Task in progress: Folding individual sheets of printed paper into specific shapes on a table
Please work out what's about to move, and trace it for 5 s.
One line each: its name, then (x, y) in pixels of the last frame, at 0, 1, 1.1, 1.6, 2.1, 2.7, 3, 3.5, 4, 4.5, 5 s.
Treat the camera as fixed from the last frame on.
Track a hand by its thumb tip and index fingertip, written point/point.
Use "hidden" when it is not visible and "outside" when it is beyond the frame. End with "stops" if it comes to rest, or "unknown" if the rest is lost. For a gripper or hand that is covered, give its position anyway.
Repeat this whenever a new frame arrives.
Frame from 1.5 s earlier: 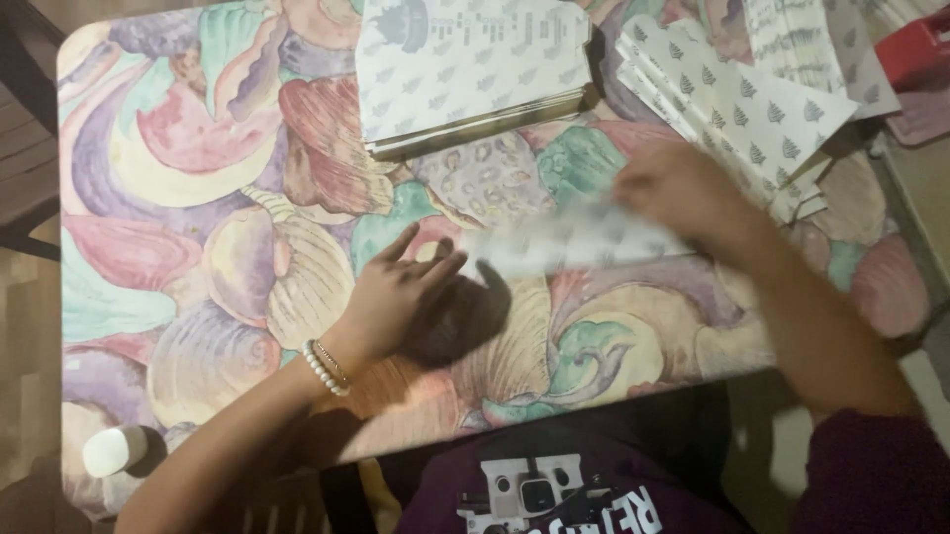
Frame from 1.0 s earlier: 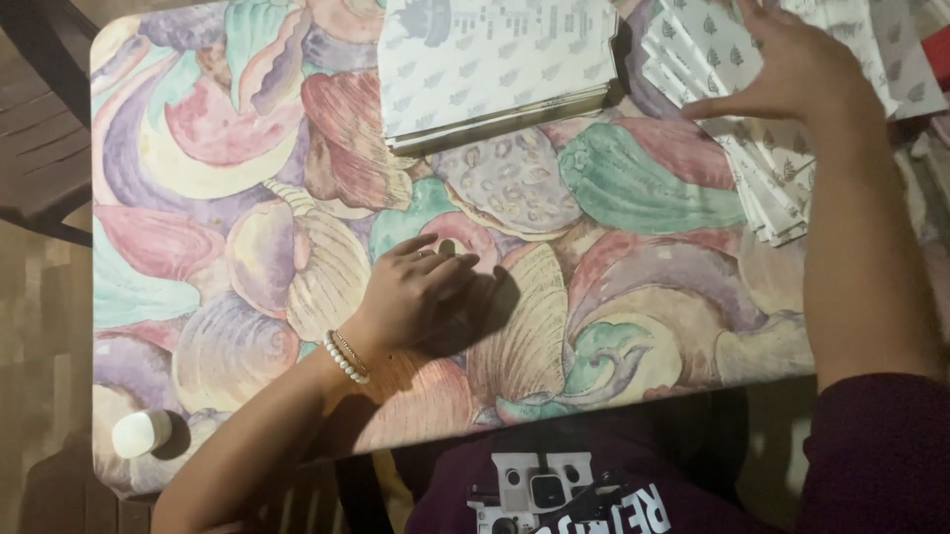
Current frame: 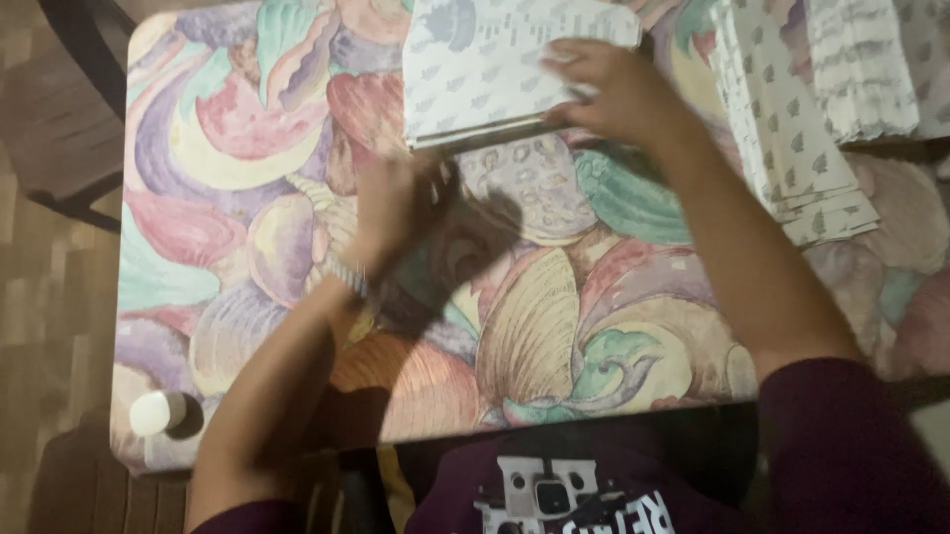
leaf-print paper sheet with logo: (512, 59) (492, 51) (491, 51) (482, 64) (483, 72) (481, 87) (474, 85) (493, 232) (505, 189) (493, 181) (507, 149)
left hand: (456, 165)/(452, 194) (447, 107)/(440, 121) (447, 103)/(442, 117) (445, 102)/(401, 78) (430, 123)/(442, 116) (435, 99)/(437, 116) (446, 99)/(426, 110) (420, 179)/(433, 185) (438, 207)/(446, 182) (416, 183)/(406, 171) (415, 176)/(418, 163)
right hand: (561, 103)/(558, 48) (542, 74)/(543, 64) (549, 81)/(547, 77) (526, 86)/(511, 86) (520, 93)/(513, 83) (518, 108)/(510, 102) (516, 108)/(506, 102) (525, 298)/(508, 293) (595, 195)/(668, 75) (589, 196)/(654, 86) (607, 176)/(626, 143)

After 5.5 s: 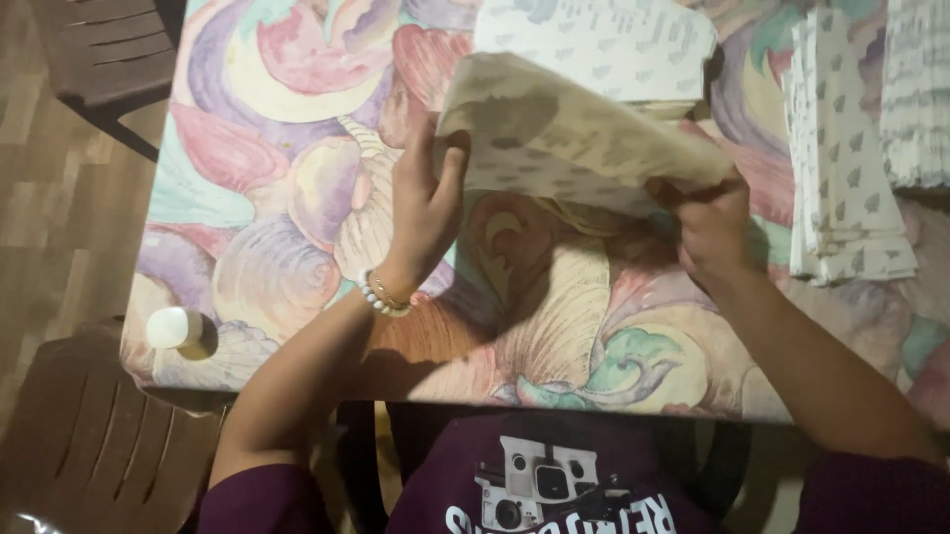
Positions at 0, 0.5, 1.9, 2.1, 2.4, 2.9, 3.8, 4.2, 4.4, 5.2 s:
leaf-print paper sheet with logo: (572, 141) (571, 152) (572, 143) (569, 145) (567, 148) (578, 143) (554, 145) (554, 196) (575, 268) (563, 263)
left hand: (458, 150)/(451, 113) (457, 141)/(458, 114) (456, 150)/(465, 135) (452, 156)/(462, 137) (459, 152)/(466, 134) (465, 150)/(469, 128) (460, 159)/(466, 141) (463, 198)/(472, 198) (462, 227)/(434, 179) (469, 179)/(470, 184)
right hand: (632, 184)/(681, 127) (649, 177)/(717, 105) (628, 186)/(658, 151) (632, 187)/(654, 157) (628, 191)/(656, 161) (639, 186)/(671, 154) (599, 111)/(609, 104) (616, 120)/(615, 120) (569, 173)/(568, 170) (539, 183)/(543, 180)

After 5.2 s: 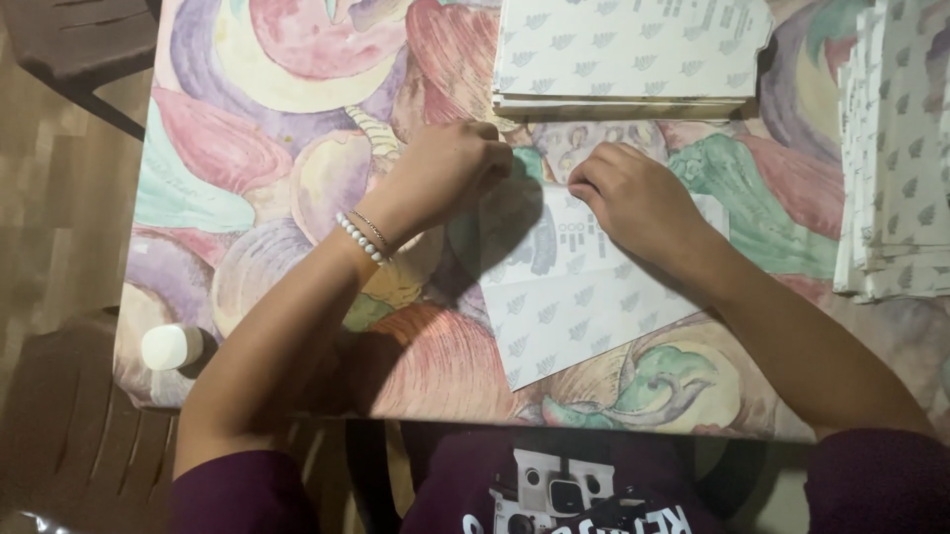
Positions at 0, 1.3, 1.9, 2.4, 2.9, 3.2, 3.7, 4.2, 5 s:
left hand: (495, 179)/(495, 184) (509, 202)/(500, 203) (443, 215)/(458, 196) (532, 243)/(541, 209) (549, 230)/(552, 193) (545, 241)/(554, 195) (535, 234)/(564, 191) (540, 238)/(581, 194) (555, 233)/(580, 212)
right hand: (573, 185)/(577, 181) (587, 210)/(563, 195) (600, 215)/(557, 201) (605, 214)/(597, 215) (690, 204)/(658, 205) (690, 213)/(663, 205) (720, 226)/(643, 199) (718, 225)/(631, 196) (720, 226)/(626, 194)

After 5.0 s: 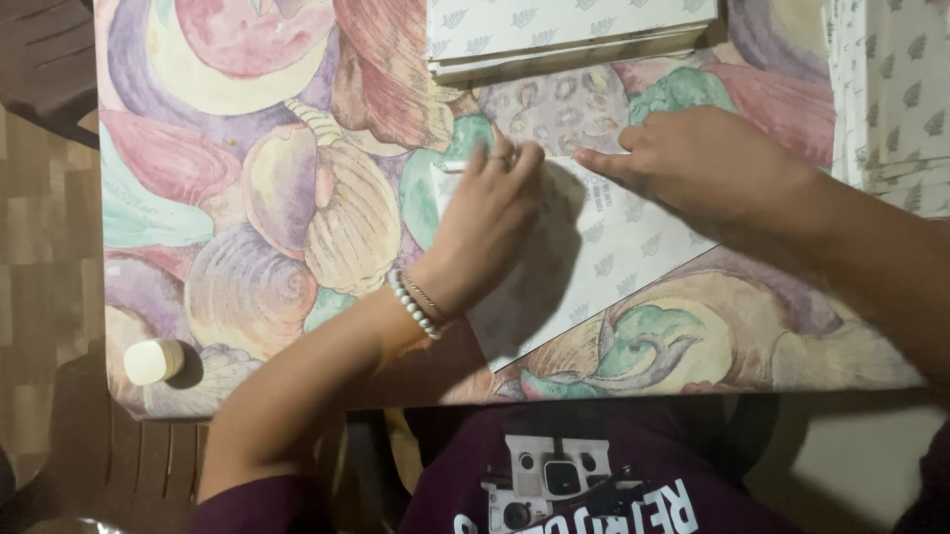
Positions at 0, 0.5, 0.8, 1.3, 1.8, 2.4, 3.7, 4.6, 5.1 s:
leaf-print paper sheet with logo: (572, 248) (576, 246) (577, 245) (577, 249) (573, 244) (579, 242) (583, 259) (632, 114) (637, 126)
left hand: (509, 202)/(534, 176) (544, 204)/(569, 150) (537, 213)/(578, 153) (549, 209)/(587, 152) (569, 203)/(594, 149) (582, 198)/(601, 153) (614, 155)/(612, 146) (548, 149)/(561, 107) (557, 191)/(568, 135)
right hand: (679, 169)/(578, 150) (707, 172)/(651, 148) (713, 173)/(627, 149) (710, 173)/(630, 159) (709, 182)/(635, 156) (694, 178)/(670, 163) (783, 153)/(740, 119) (629, 154)/(675, 76) (674, 123)/(716, 35)

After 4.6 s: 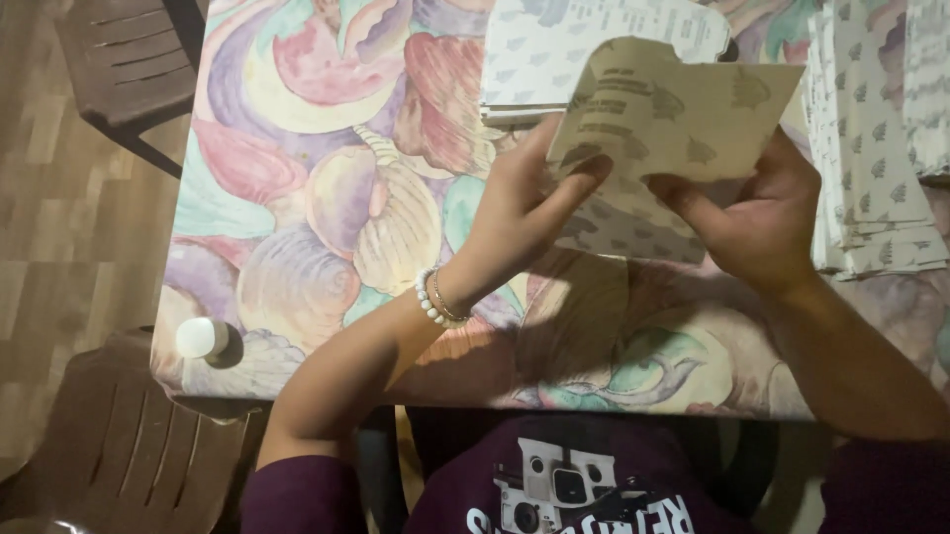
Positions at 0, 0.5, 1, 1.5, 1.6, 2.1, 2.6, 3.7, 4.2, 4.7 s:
leaf-print paper sheet with logo: (661, 145) (665, 153) (673, 223) (666, 229) (663, 229) (659, 216) (663, 226) (668, 242) stops
left hand: (596, 164)/(607, 135) (602, 195)/(610, 157) (528, 172)/(533, 143) (529, 209)/(540, 202) (532, 208)/(539, 203) (525, 207)/(539, 201) (549, 247)/(562, 247) (550, 287)/(550, 285) (591, 312)/(567, 290) (594, 287)/(573, 285)
right hand: (655, 179)/(694, 122) (692, 155)/(726, 93) (644, 201)/(571, 171) (624, 203)/(564, 191) (609, 223)/(571, 193) (580, 307)/(572, 282) (579, 313)/(573, 285) (628, 286)/(614, 280) (686, 293)/(670, 281) (687, 292)/(680, 275)

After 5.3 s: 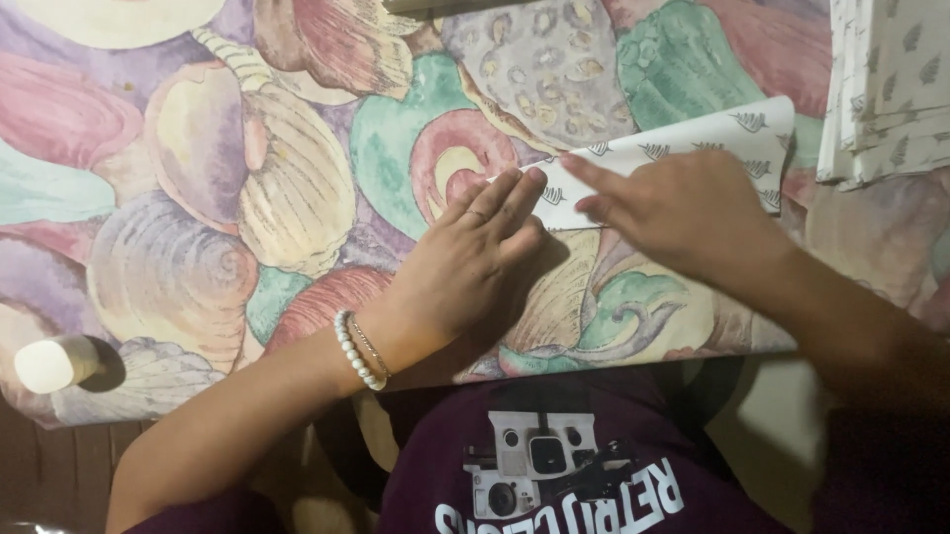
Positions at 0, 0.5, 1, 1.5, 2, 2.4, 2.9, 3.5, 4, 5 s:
left hand: (524, 264)/(534, 230) (547, 279)/(542, 243) (528, 262)/(548, 236) (546, 263)/(529, 253) (540, 253)/(548, 228) (545, 260)/(535, 240) (522, 281)/(533, 248) (522, 261)/(550, 230) (518, 249)/(539, 231) (545, 247)/(588, 230)
right hand: (583, 215)/(570, 156) (707, 142)/(741, 120) (697, 229)/(670, 217) (730, 221)/(708, 213) (633, 226)/(617, 162) (682, 128)/(728, 189) (668, 219)/(664, 218) (747, 216)/(713, 207) (758, 218)/(715, 208) (702, 223)/(664, 212)

